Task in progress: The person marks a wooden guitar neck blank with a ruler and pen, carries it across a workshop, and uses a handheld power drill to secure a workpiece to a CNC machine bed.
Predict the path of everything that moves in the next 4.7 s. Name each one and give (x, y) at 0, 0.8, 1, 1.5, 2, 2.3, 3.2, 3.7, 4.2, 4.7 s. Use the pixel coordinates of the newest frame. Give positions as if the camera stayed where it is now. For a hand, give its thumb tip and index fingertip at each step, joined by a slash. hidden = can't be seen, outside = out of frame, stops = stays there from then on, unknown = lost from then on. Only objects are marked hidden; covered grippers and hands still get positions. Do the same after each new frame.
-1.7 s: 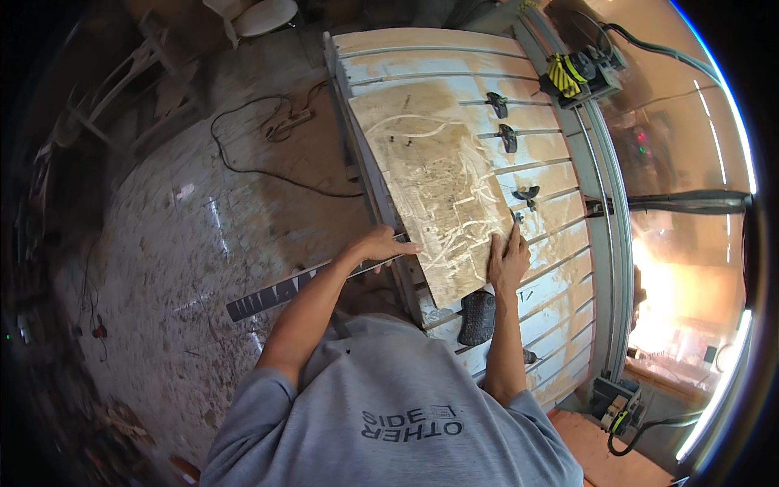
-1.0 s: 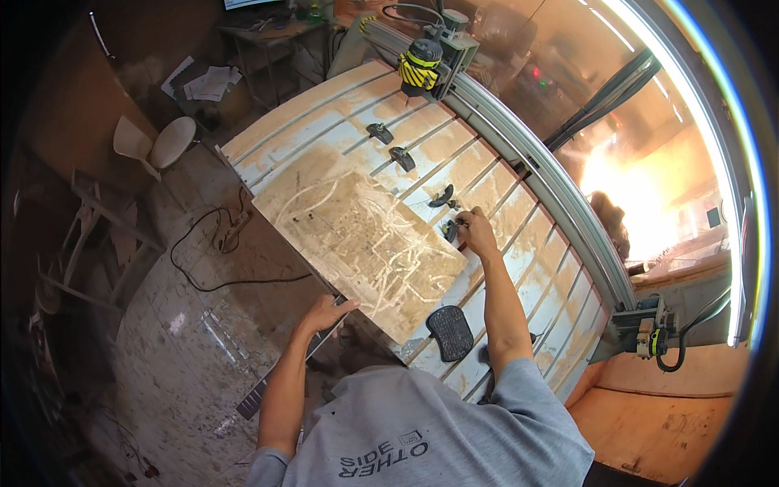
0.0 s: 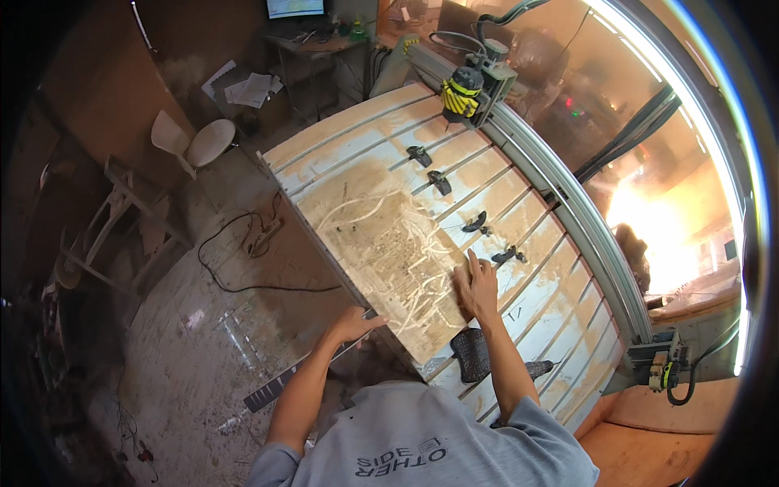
black hold-down clamp: (476, 223) (430, 193) (408, 174) (392, 170) hidden hidden hidden hidden hidden hidden
left hand: (387, 320)/(371, 329) (386, 324)/(371, 328) (389, 326)/(376, 327) (387, 333)/(368, 327) (387, 333)/(376, 319) (387, 329)/(375, 331) (385, 335)/(373, 325) (390, 327)/(371, 320) (372, 324)/(363, 336) (373, 325)/(366, 335)
right hand: (459, 269)/(474, 248) (435, 197)/(438, 193) (418, 170)/(418, 171) (398, 172)/(398, 171) (394, 156)/(400, 173) (412, 168)/(419, 175) (394, 337)/(392, 294) stops

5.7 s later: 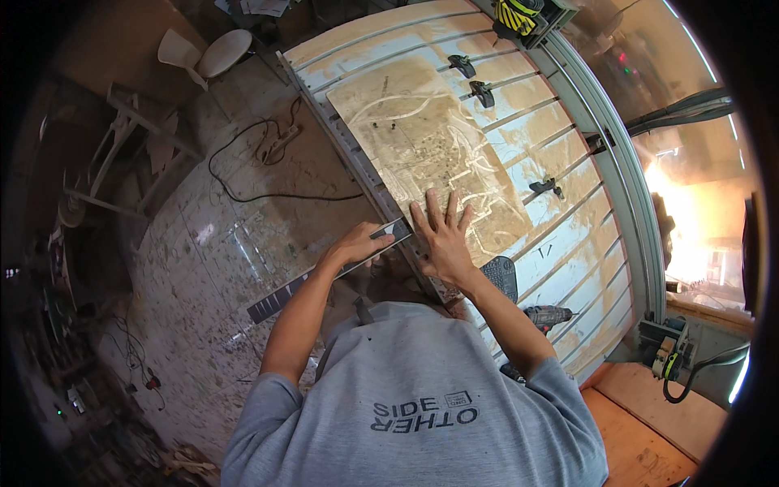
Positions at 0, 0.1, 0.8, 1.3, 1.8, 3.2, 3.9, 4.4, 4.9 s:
small black screw: (549, 251) (549, 251) (549, 251) (542, 246) (534, 242) (426, 211) hidden hidden hidden
left hand: (394, 237)/(389, 243) (394, 238)/(388, 245) (417, 221)/(386, 247) (416, 223)/(385, 249) (420, 225)/(387, 251) stops
right hand: (423, 262)/(415, 205) (421, 263)/(413, 206) (421, 246)/(416, 205) (544, 223)/(543, 212) (540, 243)/(538, 235) (434, 212)/(433, 207) (427, 217)/(431, 212) (425, 215)/(429, 206) (540, 340)/(555, 334)

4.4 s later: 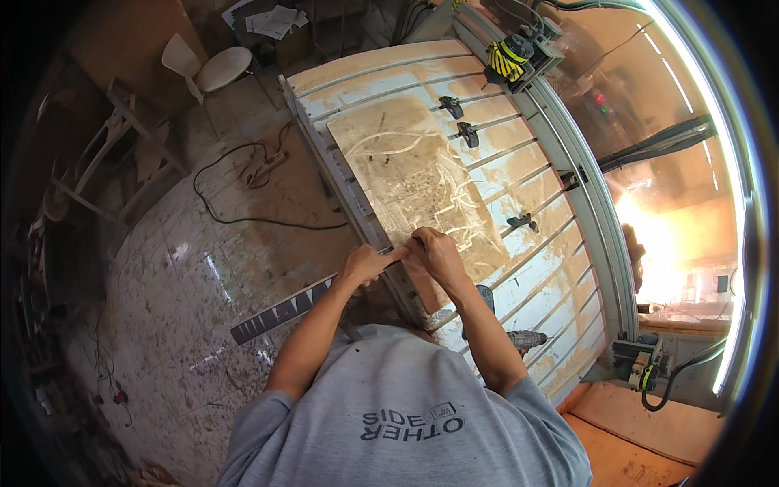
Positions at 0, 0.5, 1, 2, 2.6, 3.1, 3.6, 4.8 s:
guitar neck with triangular inlays: (312, 296) (314, 297) (311, 297) (316, 298) (317, 298) (316, 297) (317, 298) (321, 309)
black cordless drill: (525, 341) (525, 341) (544, 339) (420, 242) (412, 237) (416, 238) (413, 233) (362, 207)
left hand: (409, 251)/(376, 278) (408, 253)/(375, 279) (406, 252)/(373, 278) (414, 252)/(386, 267) (414, 251)/(385, 265) (414, 252)/(386, 265) (414, 253)/(386, 268) (416, 262)/(387, 279)
right hand: (410, 245)/(414, 237) (516, 363)/(530, 358) (539, 348)/(544, 343) (475, 253)/(478, 243) (468, 249)/(469, 239) (472, 252)/(471, 241) (475, 250)/(469, 234) (477, 263)/(478, 253)

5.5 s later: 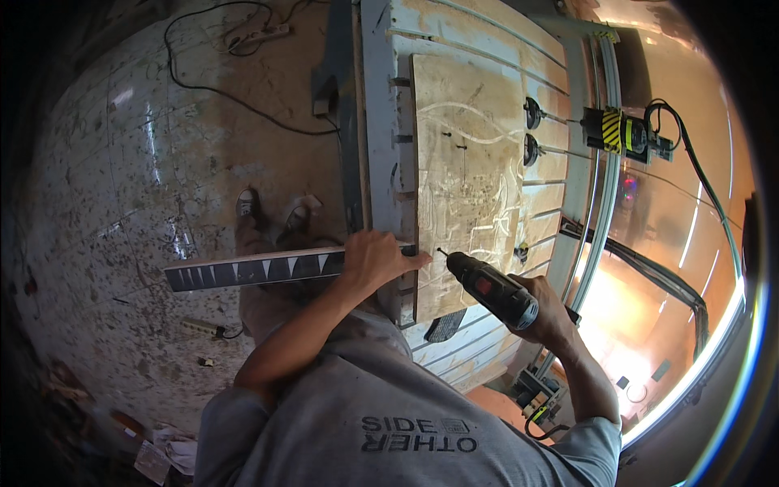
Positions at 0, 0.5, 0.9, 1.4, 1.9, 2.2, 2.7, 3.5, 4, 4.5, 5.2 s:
black cordless drill: (499, 293) (510, 276) (509, 280) (506, 289) (511, 291) (513, 296) (510, 302) (485, 287) (482, 280) (474, 277) (472, 274)
left hand: (427, 263)/(382, 260) (429, 266)/(383, 260) (428, 269)/(384, 260) (428, 269)/(385, 261) (442, 265)/(435, 249) (438, 262)/(436, 252) (469, 285)/(478, 260) (531, 341)/(532, 315) (538, 336)/(534, 309) (534, 329)/(531, 300) (524, 336)/(523, 298)
right hand: (504, 311)/(505, 296) (500, 293)/(504, 267) (493, 301)/(491, 270) (490, 305)/(489, 274) (492, 312)/(494, 276) (491, 320)/(492, 292) (489, 323)/(493, 310) (489, 348)/(494, 329) (492, 345)/(492, 320) (485, 342)/(490, 318) (487, 332)/(493, 319)

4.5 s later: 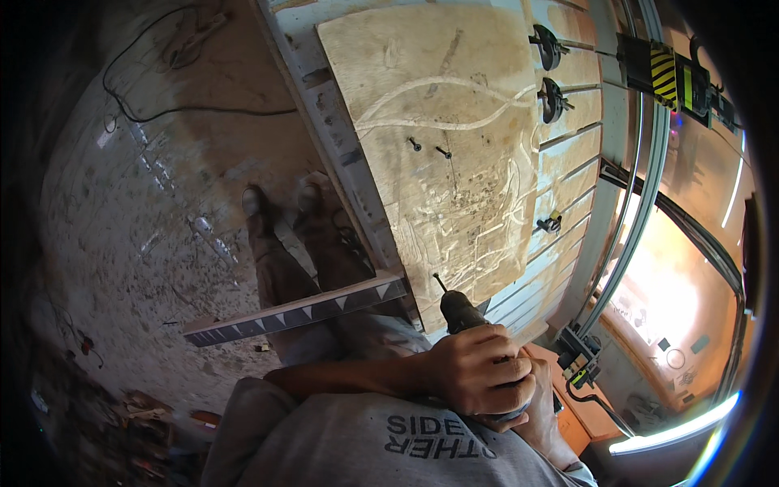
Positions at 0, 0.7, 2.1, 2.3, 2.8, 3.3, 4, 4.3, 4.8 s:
black cordless drill: (472, 329) (464, 336) (545, 330) (536, 315) (543, 342) (543, 342) (543, 342) (543, 342) (524, 296)
small black screw: hidden hidden hidden hidden (511, 271) (516, 267) (438, 255) hidden hidden
left hand: (528, 410)/(531, 379) (515, 414)/(517, 385) (435, 261)/(449, 234) (434, 260)/(449, 232) (421, 249)/(442, 226) (414, 278)/(447, 226) (418, 263)/(450, 229) (423, 260)/(448, 232) (439, 262)/(438, 249)
right hand: (483, 393)/(495, 361) (490, 378)/(500, 359) (519, 306)/(532, 303) (511, 300)/(527, 295) (521, 285)/(535, 271) (513, 272)/(517, 266) (440, 262)/(441, 253) (446, 264)/(448, 252) (512, 318)/(531, 299)

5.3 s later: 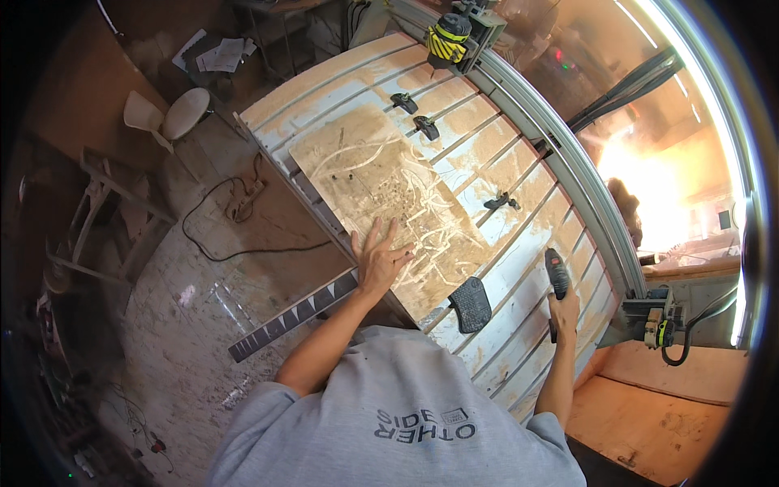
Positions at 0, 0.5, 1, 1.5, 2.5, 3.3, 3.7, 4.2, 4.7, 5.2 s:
black cordless drill: (557, 278) (469, 256) (453, 245) (445, 244) (428, 248) (428, 252) (439, 244) (427, 238) stops
small black screw: hidden (416, 256) (414, 253) (413, 252) (393, 247) stops
left hand: (412, 257)/(411, 247) (415, 256)/(415, 247) (417, 257)/(417, 247) (415, 257)/(418, 247) (480, 251)/(463, 223) (473, 247)/(455, 217) (390, 273)/(372, 248) (373, 298)/(363, 279) (378, 297)/(366, 277) (387, 285)/(365, 274)
right hand: (550, 295)/(562, 279) (483, 282)/(481, 266) (472, 273)/(471, 260) (471, 268)/(475, 259) (472, 285)/(483, 267) (467, 277)/(479, 257) (452, 269)/(449, 235) (441, 268)/(439, 231) (449, 267)/(449, 244) (451, 265)/(447, 241)

